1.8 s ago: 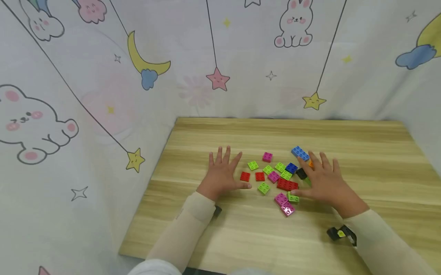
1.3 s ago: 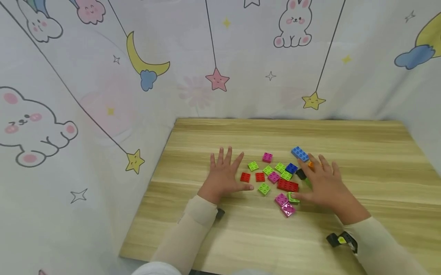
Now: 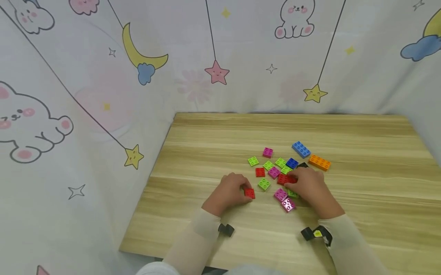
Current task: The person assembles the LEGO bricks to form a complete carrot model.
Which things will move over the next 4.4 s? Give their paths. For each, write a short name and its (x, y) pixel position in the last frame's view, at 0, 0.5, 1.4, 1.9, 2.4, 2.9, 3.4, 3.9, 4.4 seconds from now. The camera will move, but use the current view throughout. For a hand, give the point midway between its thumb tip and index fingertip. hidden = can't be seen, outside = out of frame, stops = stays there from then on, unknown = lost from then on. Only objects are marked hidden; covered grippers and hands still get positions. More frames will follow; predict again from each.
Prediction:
small flat red plate: (249, 193) (259, 203) hidden hidden hidden hidden hidden hidden hidden
long red brick: (287, 180) (279, 182) (258, 200) (259, 200) (260, 199) (261, 198) (261, 199) (261, 199) (258, 196)
long orange brick: (319, 162) (319, 162) (319, 162) (319, 162) (319, 162) (319, 162) (315, 161) (304, 168) (267, 197)
left hand: (248, 194) (257, 192) (251, 200) (255, 201) (257, 199) (258, 199) (258, 200) (258, 200) (258, 196)
right hand: (281, 179) (272, 182) (253, 196) (253, 196) (272, 187) (285, 190) (312, 164) (299, 171) (266, 199)

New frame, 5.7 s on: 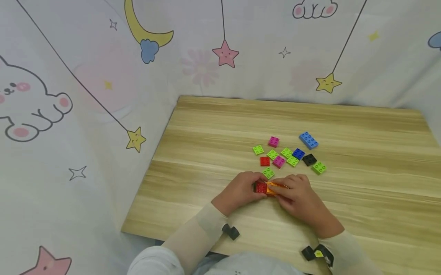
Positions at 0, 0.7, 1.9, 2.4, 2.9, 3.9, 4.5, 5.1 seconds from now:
long red brick: (262, 188) (262, 188) (263, 188) (263, 188) (263, 189) (267, 196) (266, 193) hidden
long light blue brick: (309, 140) (309, 140) (309, 140) (309, 140) (309, 140) (309, 141) (260, 176) (260, 190)
left hand: (263, 188) (263, 189) (264, 189) (263, 189) (265, 185) (303, 140) (258, 175) (259, 191)

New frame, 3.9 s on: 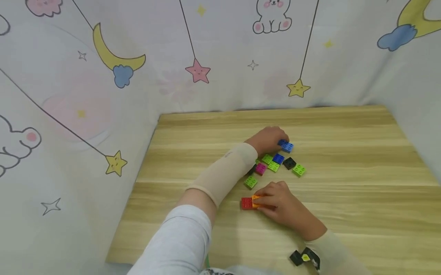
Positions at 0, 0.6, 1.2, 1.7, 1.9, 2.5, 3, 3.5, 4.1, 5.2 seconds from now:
long light blue brick: (285, 145) (237, 185) (239, 198) (240, 199) (241, 200) (244, 199) (240, 197) stops
lime green square brick: (299, 170) (299, 170) (299, 170) (299, 170) (299, 170) (299, 168) (266, 195) stops
left hand: (280, 145) (236, 184) (240, 200) (241, 201) (243, 201) (250, 199) (247, 198) (245, 198) (245, 197) (242, 183)
right hand: (251, 206) (249, 204) (249, 202) (249, 200) (257, 191) (290, 168) (258, 196) (255, 191) (254, 193) (253, 195)

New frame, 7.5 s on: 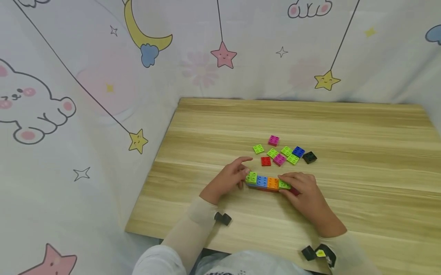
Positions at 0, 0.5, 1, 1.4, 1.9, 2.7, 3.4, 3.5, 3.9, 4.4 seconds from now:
black square brick: (309, 157) (309, 157) (309, 157) (309, 157) (290, 164) (264, 180) stops
dark blue square brick: (298, 152) (298, 152) (298, 152) (298, 152) (298, 152) (298, 152) (298, 152) (298, 151) (304, 148) (276, 179)
left hand: (249, 167) (253, 174) (256, 177) (255, 180) stops
right hand: (274, 184) (274, 184) (279, 176) (303, 153) (285, 164) (257, 181) (295, 151) (294, 151) (295, 150) (271, 180)

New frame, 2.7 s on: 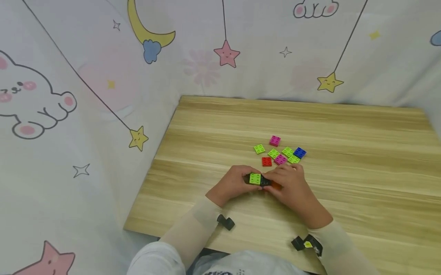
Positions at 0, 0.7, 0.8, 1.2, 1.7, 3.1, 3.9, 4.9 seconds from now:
dark blue square brick: (300, 153) (300, 153) (300, 153) (306, 150) (278, 180) stops
pink square brick: (280, 160) (280, 160) (280, 160) (280, 160) (280, 160) (280, 160) (280, 160) (267, 178)
left hand: (258, 182) (258, 182) (258, 182) (258, 182) (257, 182) (259, 183) (275, 159) (265, 178)
right hand: (258, 182) (297, 152) (295, 152) (297, 152) (272, 181) (271, 183) stops

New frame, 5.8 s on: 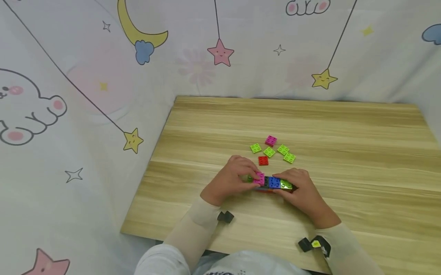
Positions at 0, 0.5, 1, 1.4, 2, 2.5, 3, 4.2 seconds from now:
lime green square brick: hidden hidden (297, 180) (300, 175) (271, 179) stops
pink square brick: (271, 141) (271, 141) (271, 141) (271, 141) (271, 141) (271, 141) (271, 141) (286, 175)
right hand: (268, 183) (268, 183) (295, 171) (291, 175) (264, 180) (263, 181) (278, 149) (282, 175)

